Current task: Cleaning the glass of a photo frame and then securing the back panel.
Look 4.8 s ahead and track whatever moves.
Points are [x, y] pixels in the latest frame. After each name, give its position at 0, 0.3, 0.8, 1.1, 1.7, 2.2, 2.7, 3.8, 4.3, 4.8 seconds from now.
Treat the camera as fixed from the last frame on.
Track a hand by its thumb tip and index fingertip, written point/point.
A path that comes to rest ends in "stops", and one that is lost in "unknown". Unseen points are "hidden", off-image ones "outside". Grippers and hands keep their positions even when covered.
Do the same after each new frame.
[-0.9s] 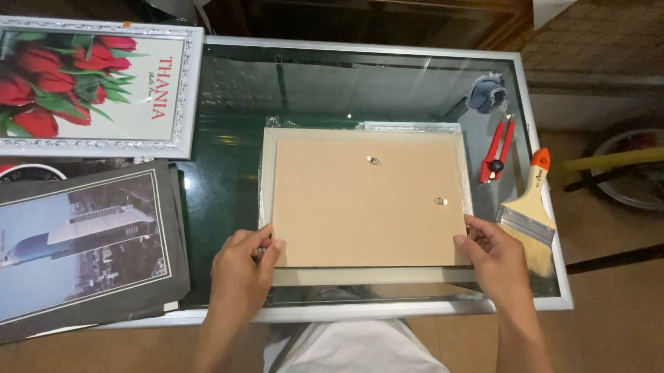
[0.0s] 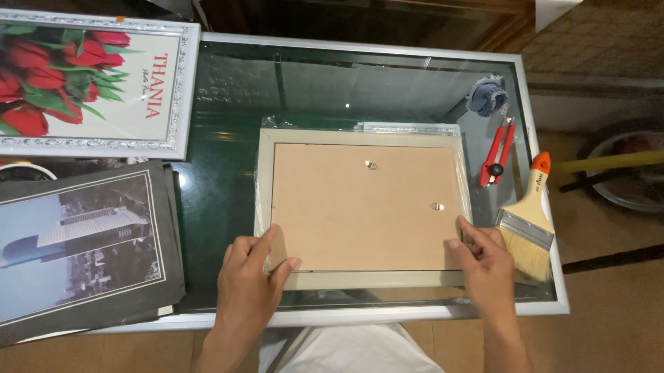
left hand: [291, 262]/[272, 229] [298, 256]/[281, 219] [409, 273]/[418, 233] [415, 268]/[420, 247] [415, 243]/[415, 195] [454, 186]/[455, 178] [450, 186]/[449, 180] [447, 185]/[448, 178] [448, 187]/[447, 179] [440, 207]/[450, 168]
right hand: [452, 243]/[458, 220] [453, 241]/[458, 219] [463, 210]/[463, 205] [457, 199]/[459, 196] [457, 187]/[462, 195] [458, 195]/[464, 199] [454, 198]/[459, 202] [457, 214]/[459, 213] [457, 214]/[458, 214] [457, 235]/[460, 227]

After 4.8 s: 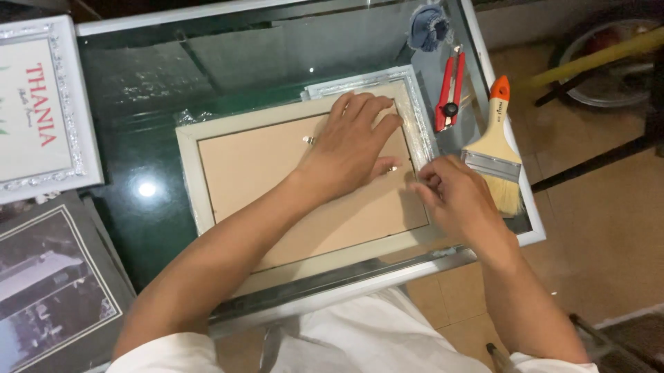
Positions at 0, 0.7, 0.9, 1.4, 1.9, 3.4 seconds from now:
small thin metal tool: [433, 182] [421, 174] hidden hidden hidden hidden
left hand: [394, 166]/[395, 121] [244, 206]/[242, 185] [229, 162]/[231, 143] [227, 125]/[226, 125] [233, 123]/[226, 138] [249, 264]/[257, 264]
right hand: [418, 191]/[420, 182] [397, 174]/[394, 170] [378, 128]/[369, 109] [364, 103]/[369, 102] [361, 103]/[363, 105] [395, 232]/[391, 228]

